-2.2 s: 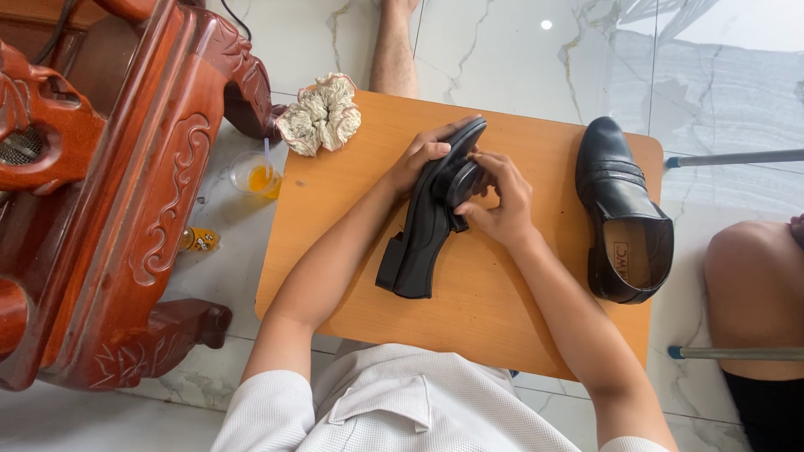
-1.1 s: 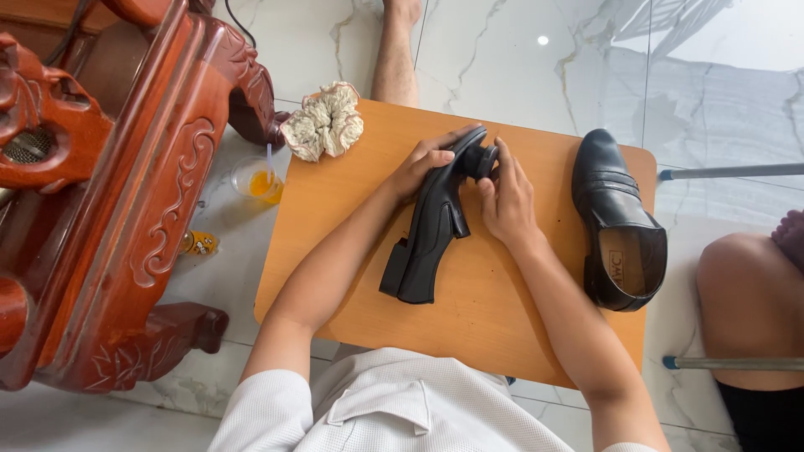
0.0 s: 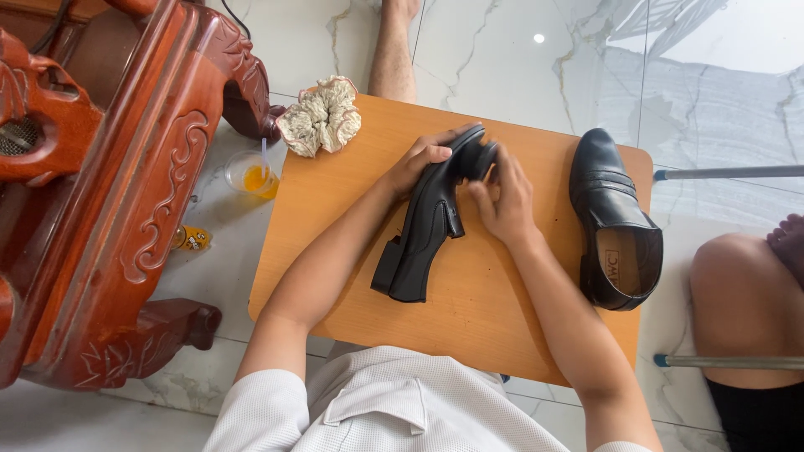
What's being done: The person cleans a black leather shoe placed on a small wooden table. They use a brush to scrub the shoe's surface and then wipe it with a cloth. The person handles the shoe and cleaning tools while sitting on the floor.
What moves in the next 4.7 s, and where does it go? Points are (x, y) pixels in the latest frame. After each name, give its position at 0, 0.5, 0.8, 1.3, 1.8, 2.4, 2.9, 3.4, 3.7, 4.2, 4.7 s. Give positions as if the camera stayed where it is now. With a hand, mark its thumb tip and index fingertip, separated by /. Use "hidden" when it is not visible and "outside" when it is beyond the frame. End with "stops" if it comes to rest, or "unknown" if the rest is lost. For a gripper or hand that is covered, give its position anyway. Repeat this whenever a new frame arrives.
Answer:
black oval shoe brush: (477, 159) (490, 150) (492, 143) (472, 170) (498, 150) (504, 141) (479, 168) (483, 168) (487, 163) (498, 156) (497, 159)
left hand: (450, 150)/(481, 126) (452, 153)/(482, 131) (452, 151)/(483, 133) (451, 149)/(480, 137) (465, 169)/(486, 146) (452, 158)/(467, 124) (445, 162)/(469, 129) (446, 160)/(466, 124) (431, 165)/(467, 126) (457, 160)/(466, 146) (461, 143)/(462, 146)
right hand: (466, 184)/(494, 138) (470, 171)/(503, 131) (475, 166)/(507, 127) (453, 193)/(483, 149) (478, 168)/(512, 135) (486, 160)/(515, 126) (464, 187)/(486, 156) (466, 187)/(490, 155) (475, 186)/(492, 152) (488, 174)/(505, 148) (488, 180)/(502, 150)

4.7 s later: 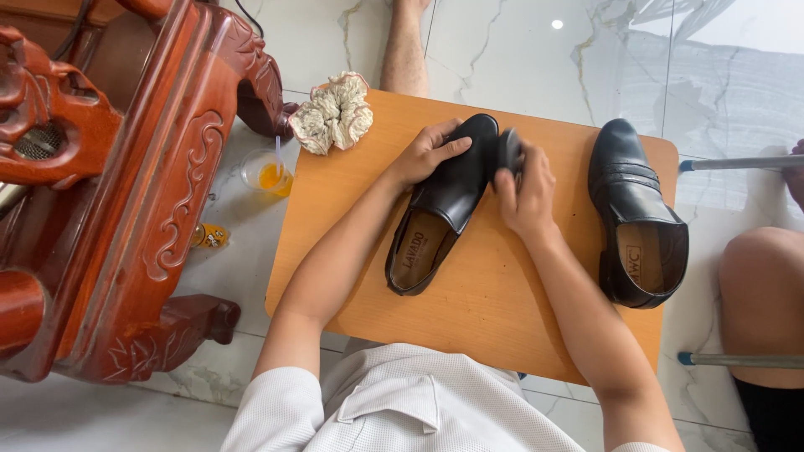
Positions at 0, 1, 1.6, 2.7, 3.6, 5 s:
plain black leather loafer: (443, 205) (435, 214) (431, 212) (434, 213) (430, 216) (434, 220)
black oval shoe brush: (506, 153) (505, 155) (498, 162) (497, 172) (494, 176) (506, 155)
right hand: (497, 175)/(512, 144) (500, 166)/(511, 153) (490, 180)/(502, 157) (485, 192)/(501, 161) (484, 197)/(498, 164) (497, 170)/(512, 148)

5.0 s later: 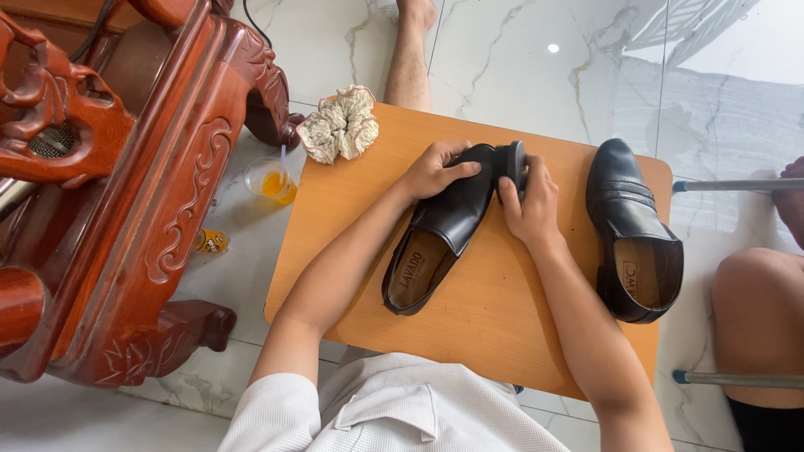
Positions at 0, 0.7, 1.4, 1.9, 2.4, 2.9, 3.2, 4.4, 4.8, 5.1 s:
black oval shoe brush: (511, 167) (514, 165) (515, 164) (527, 182) (554, 175) (562, 191) stops
crumpled cream cloth: (338, 126) (338, 126) (338, 126) (338, 126) (333, 114) (495, 185) (504, 190) (485, 196) (484, 201) (497, 191)
left hand: (480, 163)/(473, 167) (483, 167)/(475, 169) (484, 164)/(484, 160) (473, 162)/(461, 157) (387, 130)/(373, 90) (486, 192)/(509, 174) (493, 176)/(506, 150) (469, 165)/(485, 160) (473, 169)/(489, 159) (473, 175)/(490, 166)
right hand: (502, 181)/(516, 160) (498, 179)/(520, 148) (518, 161)/(521, 192) (553, 184)/(558, 198) (535, 179)/(542, 170) (483, 239)/(523, 161) (495, 192)/(520, 179) (470, 197)/(493, 185) (472, 202)/(492, 194) (486, 185)/(500, 184)

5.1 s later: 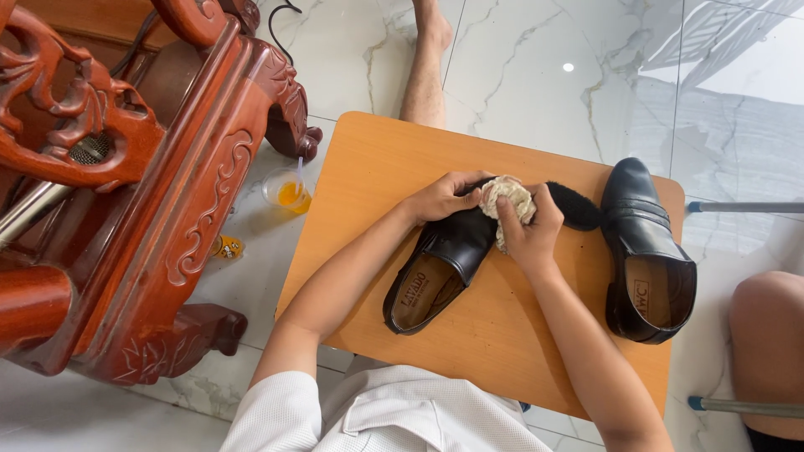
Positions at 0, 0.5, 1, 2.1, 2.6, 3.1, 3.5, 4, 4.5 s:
plain black leather loafer: (447, 254) (447, 257) (436, 255) (444, 236) (446, 242) (453, 249) (454, 249) (454, 250) (439, 238)
crumpled cream cloth: (507, 203) (491, 196) (512, 189) (504, 208) (511, 204) (511, 208) (520, 205) (502, 200) (474, 237)
left hand: (485, 188)/(502, 180) (488, 226)/(501, 195) (475, 238)/(508, 190) (476, 174)/(475, 166) (482, 162)/(476, 174) (502, 191)/(484, 185) (493, 170)/(485, 185) (491, 167)/(484, 185) (475, 161)/(462, 172)
right hand: (497, 198)/(512, 197) (483, 195)/(497, 177) (508, 183)/(508, 181) (499, 191)/(491, 194) (502, 191)/(506, 193) (493, 197)/(499, 199) (515, 187)/(519, 196) (493, 197)/(507, 195) (465, 247)/(479, 232)

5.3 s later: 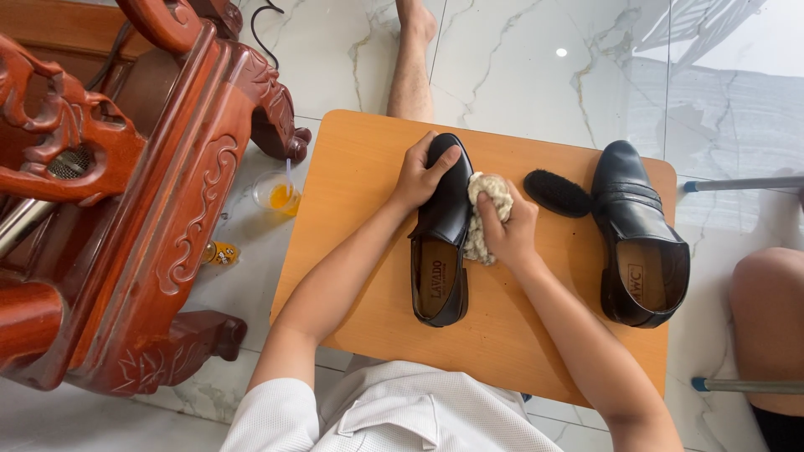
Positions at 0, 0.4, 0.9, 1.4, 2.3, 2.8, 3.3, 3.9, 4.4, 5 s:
plain black leather loafer: (441, 230) (443, 224) (441, 227) (430, 229) (426, 246) (420, 241) (414, 248) (420, 271) (421, 262) (424, 257)
crumpled cream cloth: (486, 213) (487, 217) (489, 217) (482, 220) (497, 201) (479, 220) (468, 255) (479, 229) (493, 213) (472, 215)
left hand: (459, 147)/(445, 162) (459, 142)/(444, 158) (457, 137)/(449, 158) (457, 141)/(449, 156) (477, 159)/(467, 176) (451, 147)/(444, 163) (445, 152)/(439, 174) (445, 170)/(442, 195) (427, 165)/(427, 191) (426, 163)/(427, 186)
right hand: (476, 192)/(478, 196) (475, 194)/(475, 200) (480, 193)/(483, 208) (473, 196)/(474, 205) (494, 174)/(488, 185) (466, 197)/(468, 213) (452, 228)/(456, 248) (469, 210)/(463, 208) (498, 196)/(505, 184) (489, 218)/(491, 205)

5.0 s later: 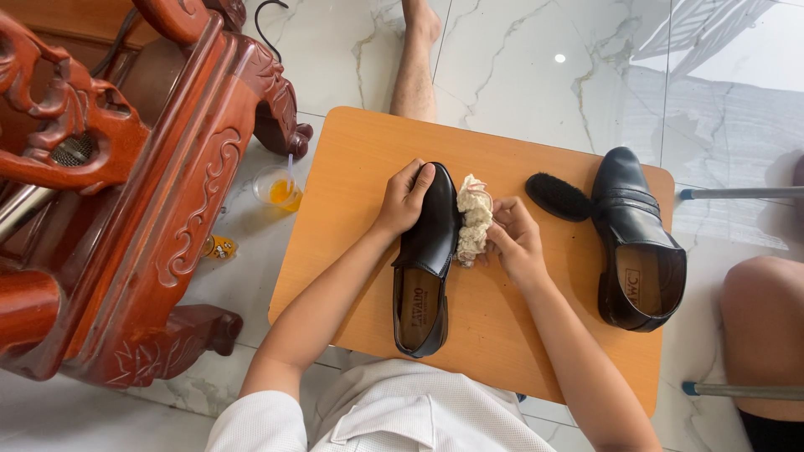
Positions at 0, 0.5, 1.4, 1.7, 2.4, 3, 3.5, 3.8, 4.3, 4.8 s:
plain black leather loafer: (425, 260) (432, 266) (439, 278) (439, 278) (439, 278) (427, 267) (418, 281) (418, 288) (416, 287) (412, 284)
crumpled cream cloth: (474, 220) (487, 224) (495, 234) (508, 235) (541, 237) (504, 271) (481, 274) (485, 267) (479, 259) (471, 239)
left hand: (430, 166)/(430, 189) (447, 174)/(439, 178) (488, 243)/(488, 208) (495, 230)/(501, 223) (530, 250)/(525, 239) (444, 198)/(427, 152) (455, 208)/(441, 191) (460, 217)/(453, 199) (453, 198)/(453, 199) (442, 191)/(443, 199)
right hand: (490, 223)/(493, 210) (483, 216)/(483, 207) (504, 222)/(495, 212) (509, 235)/(516, 217) (540, 225)/(536, 230) (498, 253)/(486, 252) (468, 256)/(458, 250) (471, 252)/(467, 248) (468, 241)/(467, 240) (457, 226)/(459, 218)

